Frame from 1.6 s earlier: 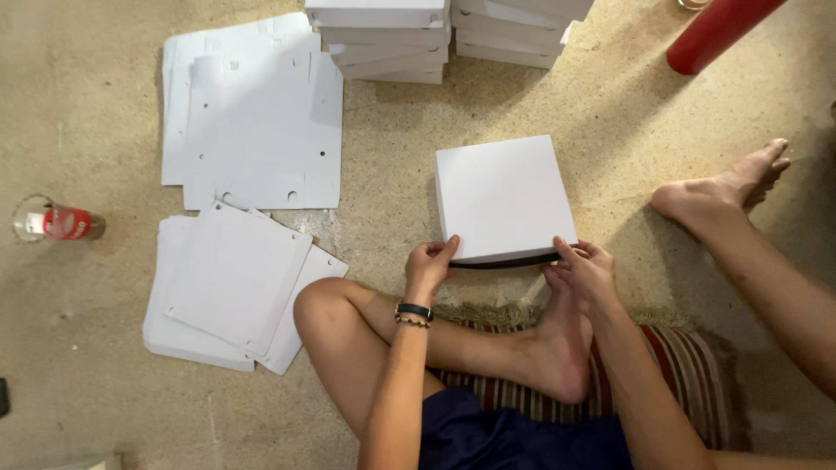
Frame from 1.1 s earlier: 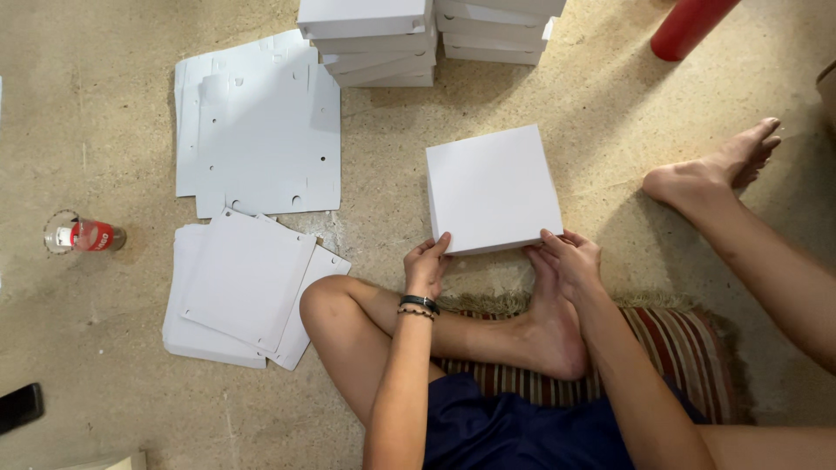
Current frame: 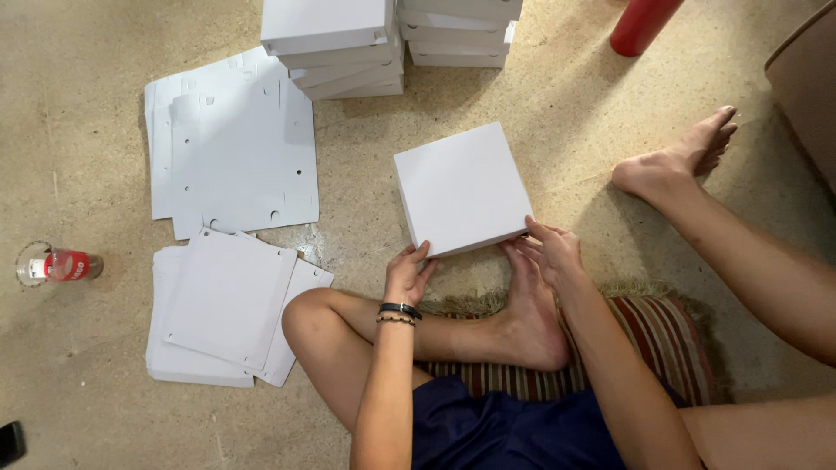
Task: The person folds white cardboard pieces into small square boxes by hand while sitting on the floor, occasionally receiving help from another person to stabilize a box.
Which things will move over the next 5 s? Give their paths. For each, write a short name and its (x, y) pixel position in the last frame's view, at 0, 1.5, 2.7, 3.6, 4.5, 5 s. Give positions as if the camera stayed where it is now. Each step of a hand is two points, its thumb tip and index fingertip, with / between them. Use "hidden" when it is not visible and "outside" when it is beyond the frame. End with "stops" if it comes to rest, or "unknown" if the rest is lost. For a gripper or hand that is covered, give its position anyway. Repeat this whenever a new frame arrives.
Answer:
white cardboard box lid: (464, 188) (459, 174) stops
left hand: (427, 239)/(419, 245) (511, 235)/(498, 203) (510, 222)/(515, 203) (509, 226)/(514, 202) (496, 223)/(508, 205) (434, 211)/(399, 203)
right hand: (528, 214)/(535, 227) (507, 212)/(510, 225) (514, 213)/(515, 225) (512, 214)/(515, 220) stops

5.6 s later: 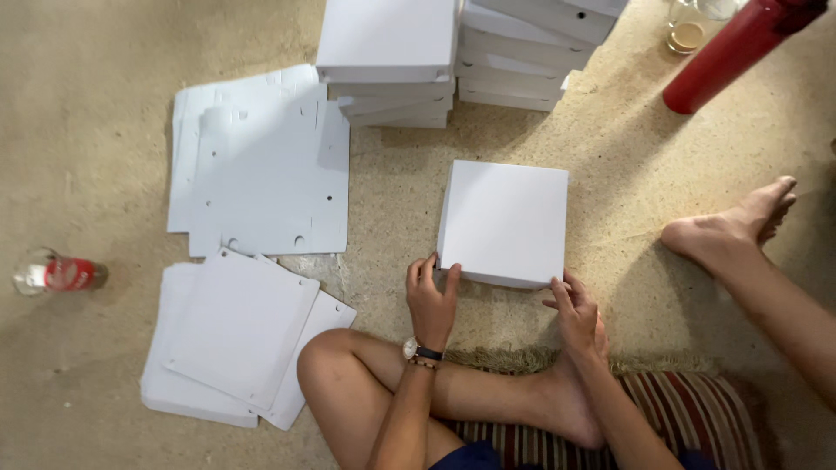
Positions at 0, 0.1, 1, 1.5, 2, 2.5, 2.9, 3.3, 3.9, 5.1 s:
white cardboard box lid: (504, 222) (504, 218) (499, 208) (498, 211) (502, 209) (500, 205) (498, 206) (498, 210) (488, 209) (478, 216)
left hand: (457, 262)/(436, 255) (457, 260)/(438, 257) (450, 243)/(430, 234) (448, 243)/(430, 242) (446, 243)/(429, 239) (441, 235)/(422, 226) (427, 231)/(429, 227) (427, 241)/(428, 230) (423, 246)/(430, 233) (420, 244)/(416, 252)
right hand: (555, 282)/(562, 269) (553, 285)/(565, 269) (551, 278)/(565, 263) (548, 269)/(545, 275) (546, 268)/(545, 279) (548, 259)/(551, 272) (552, 256)/(553, 275) (548, 263)/(549, 281) (542, 265)/(536, 279) (535, 268)/(541, 279)

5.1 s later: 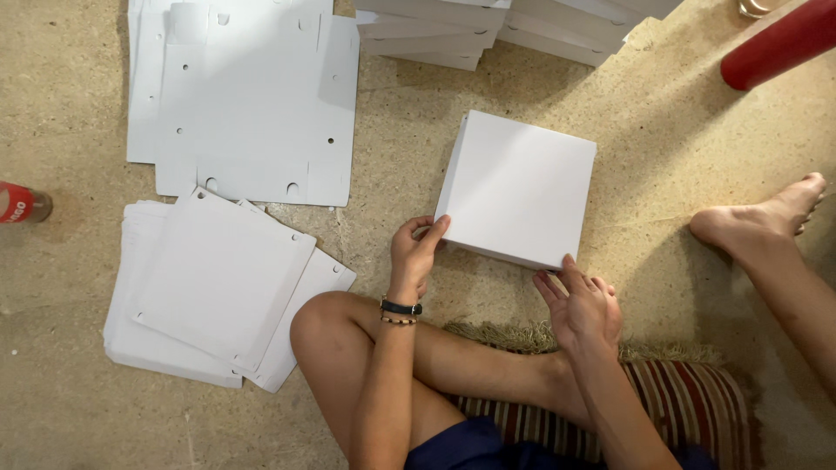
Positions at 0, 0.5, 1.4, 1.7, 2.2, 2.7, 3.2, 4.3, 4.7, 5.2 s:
left hand: (447, 215)/(438, 221) (446, 216)/(435, 222) (450, 215)/(439, 220) (452, 218)/(441, 224) (449, 224)/(437, 229) (454, 219)/(445, 228) (461, 224)/(445, 225) (457, 218)/(443, 219) (454, 216)/(440, 217) (485, 217)/(455, 179)
right hand: (578, 255)/(575, 265) (580, 255)/(579, 264) (584, 261)/(586, 268) (579, 253)/(584, 265) (572, 255)/(599, 284) (579, 244)/(584, 253) (586, 247)/(580, 252) (581, 241)/(576, 243) (579, 243)/(579, 245) (584, 190)/(604, 173)

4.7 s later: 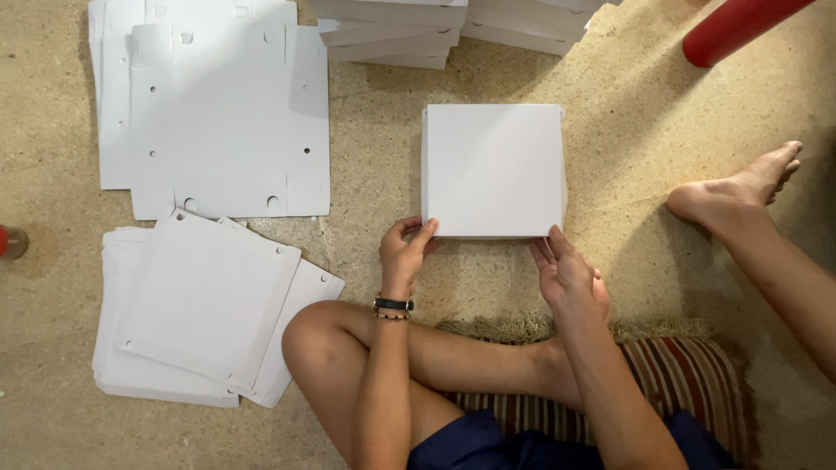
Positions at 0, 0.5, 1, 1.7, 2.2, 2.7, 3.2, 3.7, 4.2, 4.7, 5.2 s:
white cardboard box lid: (495, 171) (503, 173) (487, 205) (489, 216) (492, 253) (490, 253) (494, 260) (500, 257) (498, 257) (494, 260) outside
left hand: (433, 218)/(421, 220) (462, 216)/(430, 181) (466, 233)/(404, 179) (452, 219)/(403, 183) (428, 225)/(409, 188) (415, 218)/(411, 201) (411, 220)/(408, 216) (410, 227)/(410, 225) (409, 228)/(419, 229) (408, 227)/(411, 227) (352, 212)/(370, 215)
right hand: (558, 233)/(560, 235) (556, 181)/(576, 163) (529, 185)/(565, 145) (535, 217)/(545, 214) (552, 241)/(553, 226) (553, 245)/(553, 236) (549, 249)/(554, 228) (551, 251)/(554, 228) (546, 255)/(553, 233) (541, 258)/(550, 234) outside

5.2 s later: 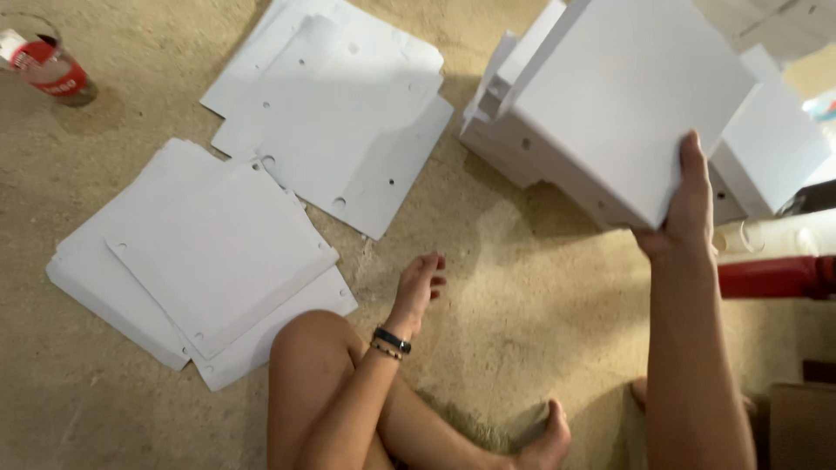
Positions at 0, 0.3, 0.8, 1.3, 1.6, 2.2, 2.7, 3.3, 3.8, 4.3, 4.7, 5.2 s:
white cardboard box lid: (627, 104) (609, 70) (612, 60) (611, 159) (514, 337) (526, 357) (566, 458) outside outside (684, 468) outside outside
cardboard box base with gray interior: (568, 176) (566, 133) (562, 125) (543, 202) (532, 243) (513, 319) stops
left hand: (434, 256)/(443, 267) (436, 261)/(445, 270) (442, 263)/(450, 270) (406, 242)/(424, 244) (481, 302)/(472, 282) (488, 331)/(488, 300) (510, 416)/(506, 393) (555, 461)/(547, 422) outside outside outside outside
right hand: (691, 136)/(657, 128) (655, 95)/(652, 112) (653, 87)/(644, 110) (678, 187)/(685, 190) (554, 357)/(566, 344) (591, 385)/(582, 364) outside outside outside outside outside outside

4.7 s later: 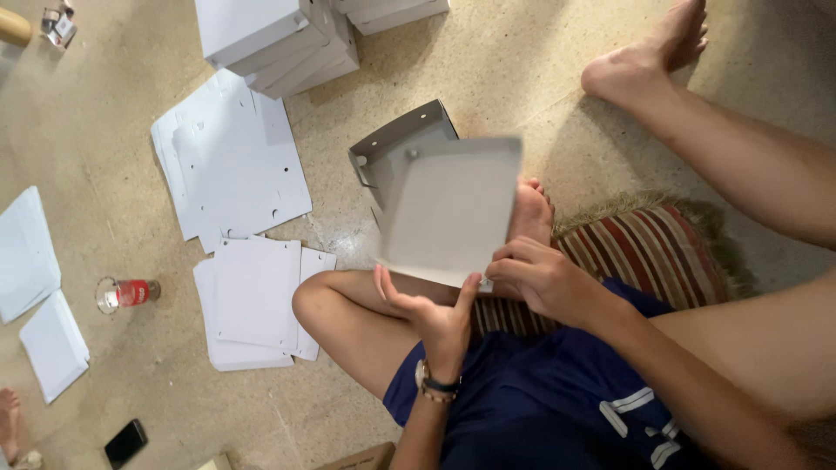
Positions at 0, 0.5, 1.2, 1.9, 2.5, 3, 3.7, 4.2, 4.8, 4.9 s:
white cardboard box lid: (451, 213) (434, 209) (445, 257) (445, 251) (442, 259) (441, 259) (431, 251) (465, 245) (477, 230) (476, 228)
left hand: (478, 269)/(376, 260) (460, 251)/(460, 252) (494, 267)/(480, 261) (502, 264)/(494, 266) (508, 262)/(501, 266) (506, 260)/(505, 261) (467, 250)/(452, 260) (460, 235)/(452, 208) (510, 306)/(509, 292) (501, 303)/(500, 290)
right hand: (505, 266)/(491, 278) (484, 282)/(506, 236) (511, 265)/(503, 256) (509, 267)/(508, 260) (519, 258)/(514, 253) (519, 262)/(507, 253) (498, 302)/(484, 260) (507, 268)/(521, 209) (520, 245)/(537, 210) (513, 252)/(531, 214)

